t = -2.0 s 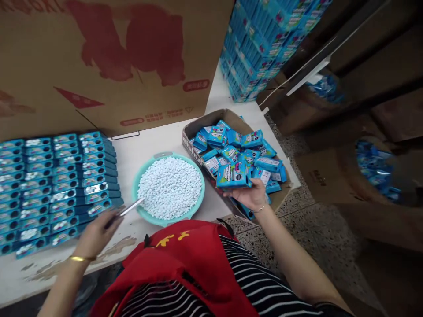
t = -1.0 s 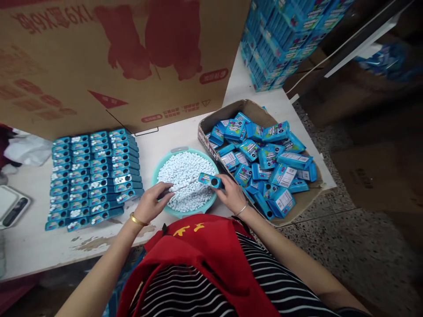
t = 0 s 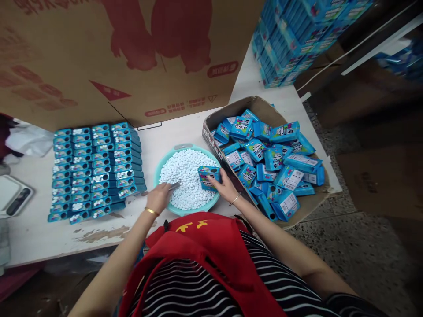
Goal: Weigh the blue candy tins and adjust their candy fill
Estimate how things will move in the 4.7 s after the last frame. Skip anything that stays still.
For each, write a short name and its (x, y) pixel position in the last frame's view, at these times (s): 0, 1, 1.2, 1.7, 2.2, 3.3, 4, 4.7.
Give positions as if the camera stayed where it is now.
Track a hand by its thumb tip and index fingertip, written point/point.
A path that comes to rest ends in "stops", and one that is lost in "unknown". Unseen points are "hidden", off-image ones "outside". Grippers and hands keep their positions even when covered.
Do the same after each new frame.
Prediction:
metal scoop: (174, 186) (187, 186) (189, 185) (183, 187) (186, 188) (187, 185) (189, 180) (190, 187)
blue candy tin: hidden (198, 184) (198, 184) (211, 177) (203, 183) (215, 178) (208, 183) (215, 179)
left hand: (173, 190)/(173, 188) (179, 192)/(179, 191) (175, 190)/(176, 192) (185, 188)/(185, 185) (180, 192)/(179, 189) (179, 192)/(178, 187) (177, 189)/(176, 188) (181, 193)/(180, 188)

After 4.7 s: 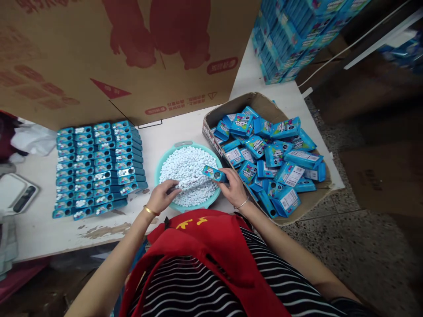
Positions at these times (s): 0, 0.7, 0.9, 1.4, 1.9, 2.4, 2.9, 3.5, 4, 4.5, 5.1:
metal scoop: (190, 184) (183, 190) (187, 186) (126, 193) (152, 194) (173, 195) (189, 188) (192, 180) (169, 189) (188, 188) (196, 181)
blue candy tin: (214, 174) (195, 187) (187, 194) (133, 194) (125, 197) stops
blue candy tin: hidden hidden hidden hidden (252, 146) (247, 157) (227, 178) (209, 177) (214, 178) (220, 176) (208, 178)
left hand: (181, 190)/(180, 185) (173, 198)/(174, 193) (180, 202)/(179, 182) (127, 203)/(123, 198) unknown
right hand: (218, 181)/(217, 171) (203, 192)/(197, 182) (197, 194)/(191, 184) (242, 150)/(242, 142) (243, 142)/(254, 127) (252, 156)/(261, 141) (243, 170)/(231, 170) (223, 170)/(215, 171) (228, 172)/(221, 172) (233, 171)/(225, 172) (221, 171)/(214, 173)

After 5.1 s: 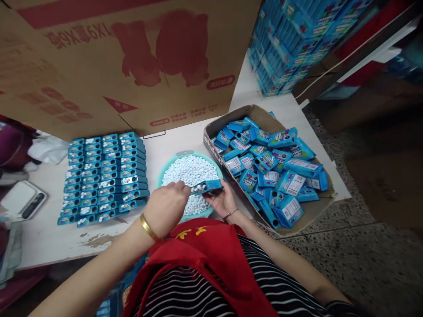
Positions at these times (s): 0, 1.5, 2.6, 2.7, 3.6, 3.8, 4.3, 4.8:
metal scoop: (196, 188) (200, 188) (190, 190) (191, 189) (188, 191) (191, 192) (192, 190) (189, 182)
blue candy tin: (208, 186) (210, 185) (217, 183) (211, 183) (218, 183) (220, 184) (211, 184) (205, 185)
left hand: (184, 196)/(184, 198) (186, 194)/(188, 197) (182, 196)/(182, 190) (184, 195)/(185, 190) (187, 194)/(190, 191) (187, 194)/(188, 190) (185, 194)/(186, 189) (180, 191)/(180, 187)
right hand: (221, 179)/(214, 181) (222, 179)/(215, 180) (229, 177)/(221, 178) (224, 177)/(217, 178) (233, 177)/(224, 179) (234, 178)/(226, 180) (223, 178)/(215, 179) (217, 178)/(207, 182)

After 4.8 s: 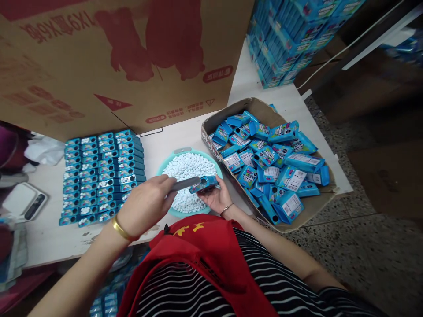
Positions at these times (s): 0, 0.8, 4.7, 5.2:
metal scoop: (185, 183) (139, 211) (204, 170) (204, 170)
blue candy tin: (204, 184) (139, 217) (136, 215) (136, 215)
left hand: (176, 193)/(176, 188) (135, 224)/(134, 218) (17, 251)/(30, 246) unknown
right hand: (215, 176)/(205, 181) (198, 196)/(193, 197) unknown

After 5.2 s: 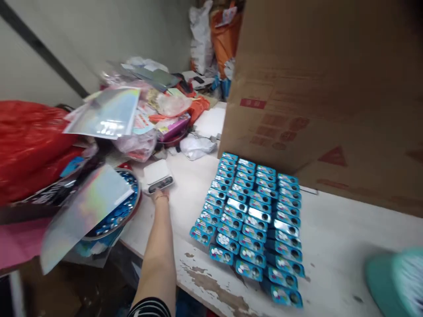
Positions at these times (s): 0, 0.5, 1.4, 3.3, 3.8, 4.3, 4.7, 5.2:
white digital scale: (192, 195) (231, 202) (347, 280) (347, 280) (347, 280) (347, 280) (347, 280) (348, 284)
teal bowl of white candies: (400, 286) (400, 286) (400, 286) (400, 286) (400, 286) (400, 286) (409, 255) outside

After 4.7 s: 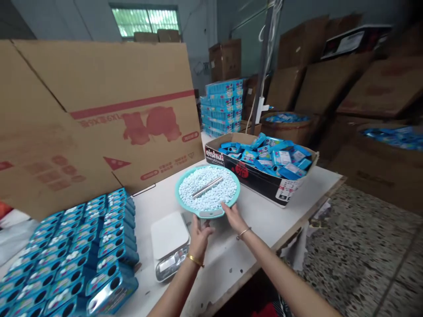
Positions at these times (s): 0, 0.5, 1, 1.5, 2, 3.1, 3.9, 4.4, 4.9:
blue candy tin: (108, 293) (108, 293) (108, 293) (120, 291) (132, 273) (172, 235) stops
white digital scale: (172, 244) (174, 243) (178, 257) (181, 258) (181, 258) (182, 257) (179, 249) stops
teal bowl of white candies: (208, 190) (213, 187) (219, 186) stops
left hand: (213, 225)/(199, 204) (180, 244)/(174, 232) (164, 290)/(155, 274) (117, 310)/(116, 296) (131, 279)/(130, 281) (163, 284)/(166, 279) (168, 248)/(169, 229) (153, 242)/(152, 229) (147, 257)/(149, 251)
right hand: (222, 200)/(227, 191) (230, 208)/(231, 200) (185, 256)/(193, 268) (207, 267)/(207, 265) (210, 265)/(207, 262) (202, 276)/(201, 239) (219, 203)/(220, 196) (212, 196)/(209, 193) (209, 186)/(213, 186)

